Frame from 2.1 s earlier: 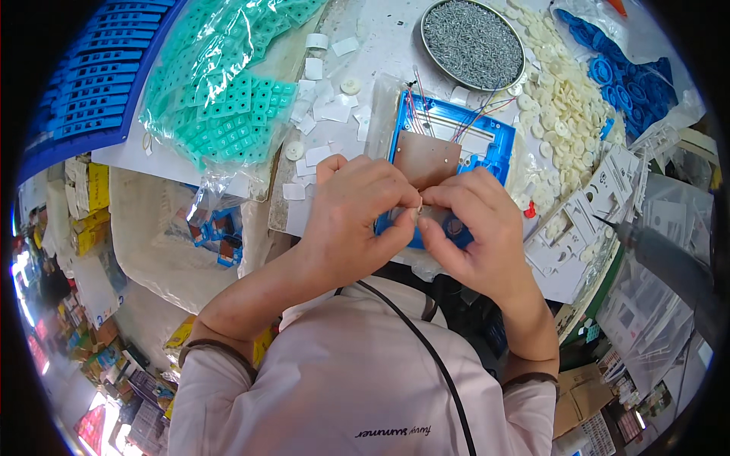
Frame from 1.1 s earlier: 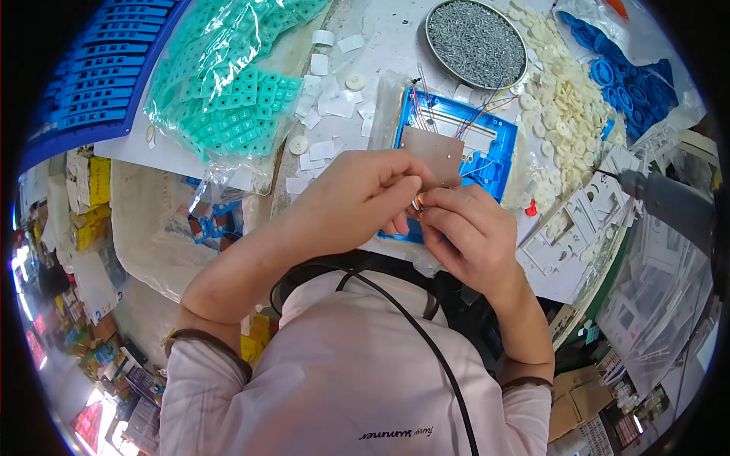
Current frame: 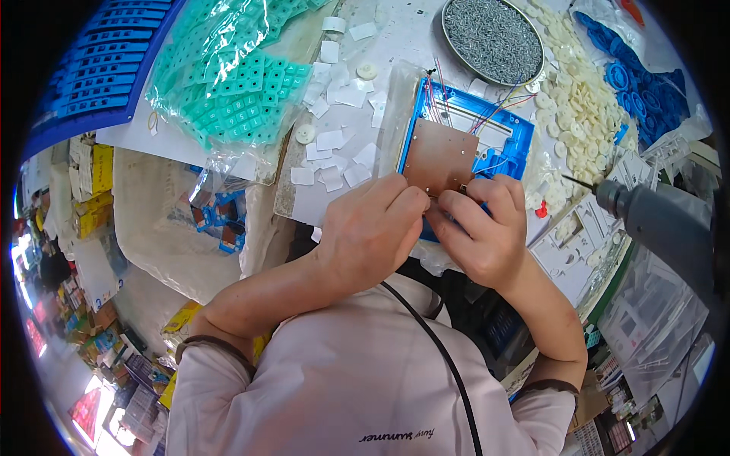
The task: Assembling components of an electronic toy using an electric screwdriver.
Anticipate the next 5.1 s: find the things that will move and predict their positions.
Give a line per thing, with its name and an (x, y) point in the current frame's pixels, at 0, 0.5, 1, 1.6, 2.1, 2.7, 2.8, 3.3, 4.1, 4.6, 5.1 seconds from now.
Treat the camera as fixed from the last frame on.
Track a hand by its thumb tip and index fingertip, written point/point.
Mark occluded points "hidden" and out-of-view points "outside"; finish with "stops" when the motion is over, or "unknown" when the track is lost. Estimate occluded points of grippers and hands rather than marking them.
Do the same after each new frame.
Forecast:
small brown circuit board with red wires: hidden hidden hidden hidden hidden hidden (362, 214) (356, 182) (386, 151) (458, 193) (462, 189)
small white square of tape: hidden hidden hidden (418, 201) (420, 204) (359, 177) (345, 171) hidden hidden hidden hidden
left hand: (412, 209)/(417, 207) (409, 210)/(417, 207) (401, 215)/(408, 207) (403, 211)/(409, 185) (413, 220)/(422, 187) (372, 196)/(359, 183) (371, 206)/(355, 191) (390, 177)/(382, 181) (418, 157)/(414, 163) (441, 211)/(439, 206) (446, 197)/(443, 197)
right hand: (442, 230)/(439, 212) (447, 227)/(438, 207) (445, 243)/(440, 214) (449, 240)/(438, 208) (453, 244)/(445, 205) (454, 242)/(449, 205) (450, 242)/(443, 204) (429, 245)/(423, 200) (430, 266)/(425, 209) (437, 257)/(432, 217) (464, 203)/(475, 182)

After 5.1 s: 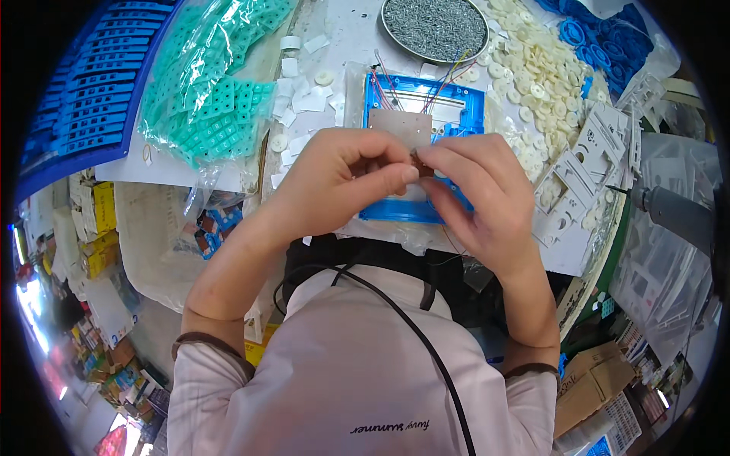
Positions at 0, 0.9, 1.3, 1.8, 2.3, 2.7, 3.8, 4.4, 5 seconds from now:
small brown circuit board with red wires: (421, 164) (386, 184) (385, 177) hidden hidden hidden hidden (382, 179) (382, 179)
left hand: (407, 175)/(407, 176) (372, 204)/(381, 188) (384, 217)/(393, 190) (401, 233)/(417, 226) (398, 228)/(416, 224) (413, 252)/(448, 227) (406, 201)/(426, 175) (385, 174)/(398, 158) (397, 176)/(420, 153)
right hand: (428, 178)/(426, 152) (434, 224)/(439, 218) (463, 220)/(468, 212) (467, 234)/(466, 226) (462, 233)/(460, 222) (467, 224)/(469, 207) (428, 103)/(457, 112) (412, 176)/(408, 156) (472, 89)/(465, 74)

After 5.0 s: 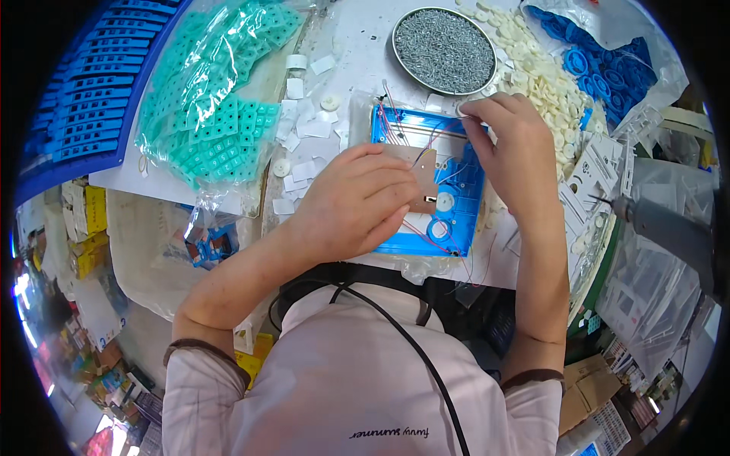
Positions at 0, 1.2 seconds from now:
left hand: (398, 208)/(422, 187) (378, 96)/(361, 88)
right hand: (474, 121)/(469, 107) (433, 154)/(431, 144)

